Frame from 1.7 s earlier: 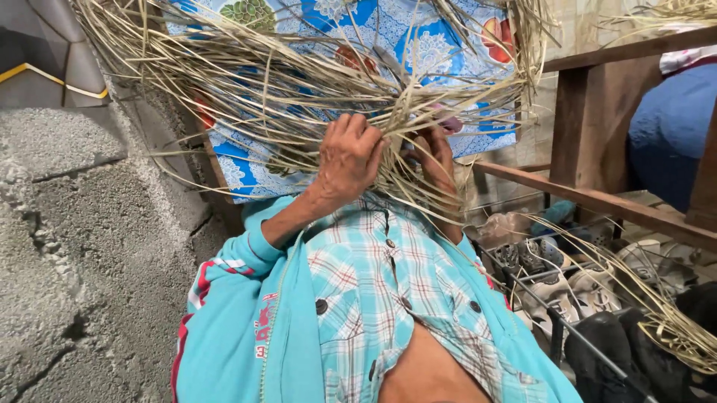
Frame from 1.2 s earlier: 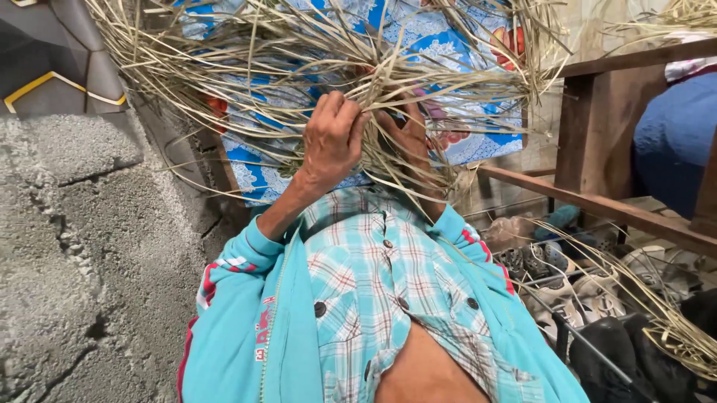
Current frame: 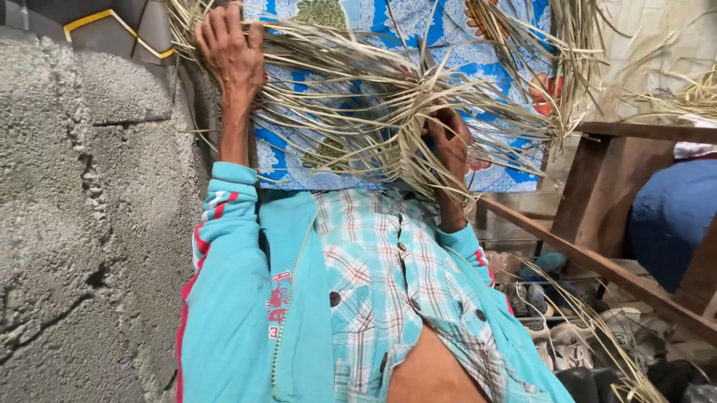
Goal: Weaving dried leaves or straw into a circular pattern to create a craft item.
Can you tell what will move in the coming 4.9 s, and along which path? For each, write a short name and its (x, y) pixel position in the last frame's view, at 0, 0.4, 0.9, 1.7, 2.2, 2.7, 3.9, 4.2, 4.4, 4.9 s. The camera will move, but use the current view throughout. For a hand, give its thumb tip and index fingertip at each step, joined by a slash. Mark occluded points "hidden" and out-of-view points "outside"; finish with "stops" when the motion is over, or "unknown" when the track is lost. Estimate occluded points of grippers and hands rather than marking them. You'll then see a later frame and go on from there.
partly woven straw piece with long loose strands: (410, 114) (405, 113) (410, 114) (402, 120) (400, 132) stops
left hand: (256, 20)/(237, 6) (230, 60)/(253, 72) (382, 128)/(362, 117) (387, 131)/(384, 137) (382, 143)/(383, 148) (383, 150)/(388, 157) (392, 150)/(398, 153) (390, 149)/(393, 149) (392, 146)/(399, 148) (395, 144)/(396, 136)
right hand: (429, 116)/(434, 103) (422, 117)/(424, 110) (421, 116)/(428, 100) (491, 108)/(493, 115) (395, 149)/(404, 146) (396, 149)/(392, 130) (416, 163)/(403, 157) (402, 151)/(397, 141) (403, 150)/(401, 138) (406, 137)/(409, 130)

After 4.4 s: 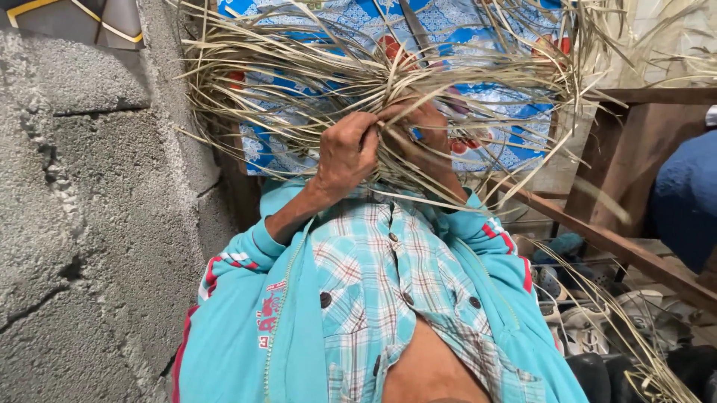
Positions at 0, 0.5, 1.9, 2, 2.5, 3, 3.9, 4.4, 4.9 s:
left hand: (372, 125)/(380, 127) (376, 123)/(378, 115) (378, 117)/(382, 118) (377, 120)/(382, 120) (387, 120)/(391, 128) (381, 114)/(376, 114) (384, 112)/(381, 104) (381, 110)/(382, 112) (391, 105)/(378, 123)
right hand: (384, 129)/(382, 116) (384, 114)/(388, 107) (396, 115)/(399, 116) (391, 134)/(391, 134) (438, 149)/(432, 144) (385, 110)/(376, 101) (382, 137)/(386, 119) (381, 127)/(388, 124) (648, 204)/(625, 202)

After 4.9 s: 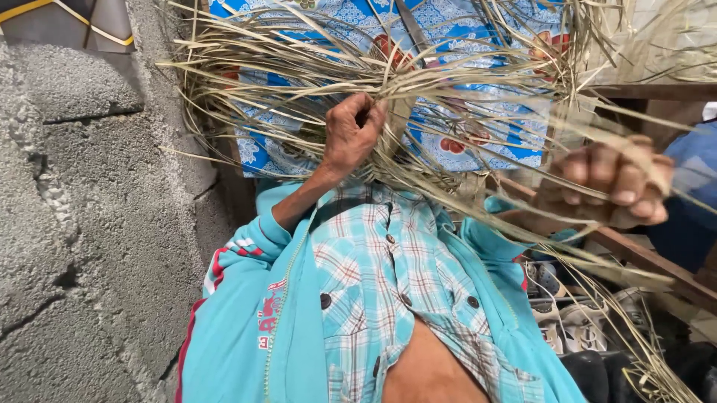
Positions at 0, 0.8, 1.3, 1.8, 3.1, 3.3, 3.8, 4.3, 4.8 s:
left hand: (386, 104)/(372, 123) (365, 130)/(364, 136) (363, 131)/(367, 129) (374, 126)/(372, 125) (371, 132)/(374, 135) (370, 124)/(377, 126) (372, 123)/(376, 124) (371, 119)/(379, 120) (380, 124)/(386, 118)
right hand: (645, 206)/(621, 205) (418, 131)/(415, 122) (371, 125)/(368, 116) (385, 146)/(382, 130) (377, 123)/(374, 104) (378, 130)/(382, 126) (387, 133)/(381, 127) (376, 134)/(385, 122) (393, 114)/(397, 113)

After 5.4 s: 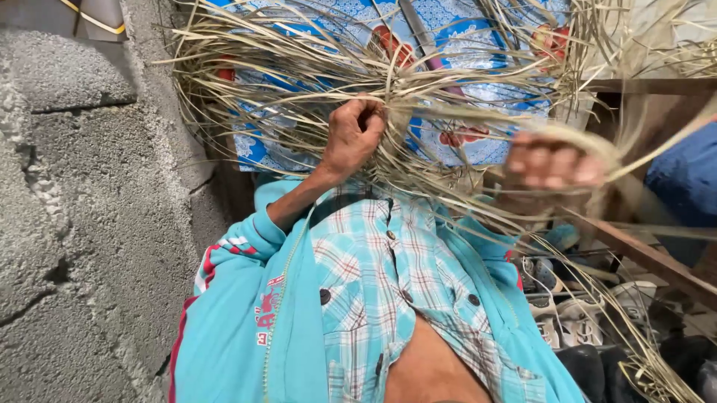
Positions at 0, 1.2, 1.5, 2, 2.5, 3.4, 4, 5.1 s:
left hand: (376, 116)/(384, 118) (391, 111)/(383, 119) (388, 188)/(383, 190) (381, 133)/(365, 136) (375, 133)/(374, 138) (379, 135)/(382, 136) (382, 137)/(386, 135) (376, 127)/(383, 126)
right hand: (579, 178)/(516, 143) (675, 236)/(636, 227) (494, 179)/(486, 180) (517, 223)/(506, 210) (410, 143)/(407, 129) (387, 147)/(388, 142) (384, 132)/(387, 122) (397, 138)/(396, 124)

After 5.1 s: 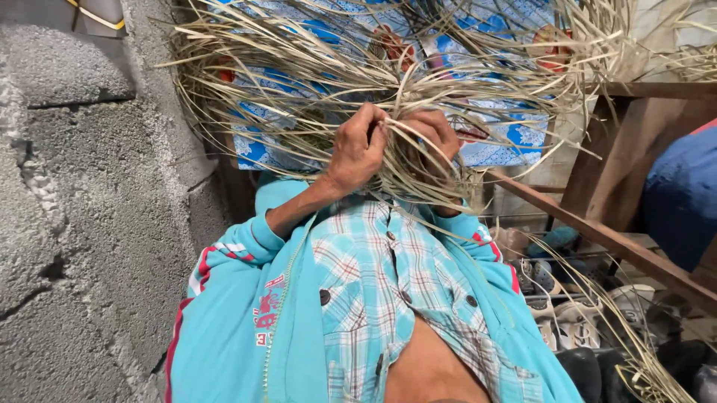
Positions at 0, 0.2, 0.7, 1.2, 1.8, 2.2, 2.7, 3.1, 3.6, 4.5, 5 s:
left hand: (379, 127)/(386, 125) (383, 132)/(388, 123) (380, 123)/(383, 121) (392, 123)/(388, 131) (385, 126)/(387, 125) (389, 119)/(388, 115) (380, 106)/(378, 109) (392, 105)/(381, 116) (367, 123)/(369, 127) (375, 126)/(379, 128) (370, 120)/(381, 121)
right hand: (400, 137)/(399, 124) (385, 124)/(395, 109) (420, 143)/(401, 143) (521, 163)/(471, 140) (393, 130)/(385, 111) (390, 132)/(398, 131) (556, 234)/(559, 231) (477, 189)/(482, 187) (402, 125)/(402, 119) (379, 142)/(378, 131) (385, 128)/(386, 119)

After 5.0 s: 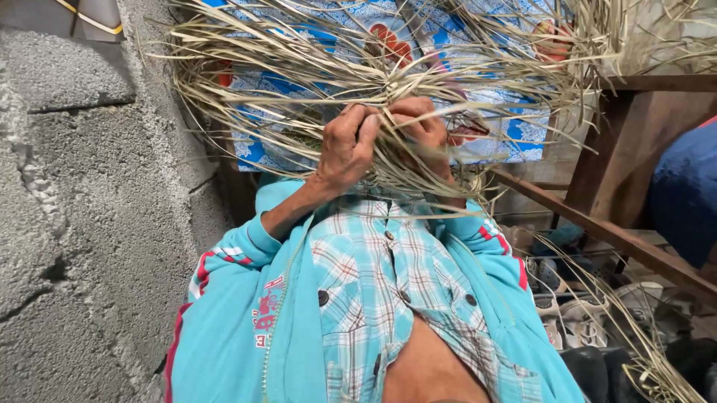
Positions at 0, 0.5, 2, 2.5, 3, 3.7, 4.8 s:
left hand: (370, 119)/(381, 120) (372, 122)/(381, 120) (382, 122)/(391, 120) (383, 113)/(388, 110) (386, 113)/(392, 106) (404, 102)/(393, 120) (364, 120)/(372, 121)
right hand: (385, 126)/(385, 117) (384, 127)/(384, 115) (447, 178)/(405, 167) (421, 132)/(409, 105) (391, 131)/(392, 117) (535, 133)/(501, 137) (397, 129)/(397, 110)

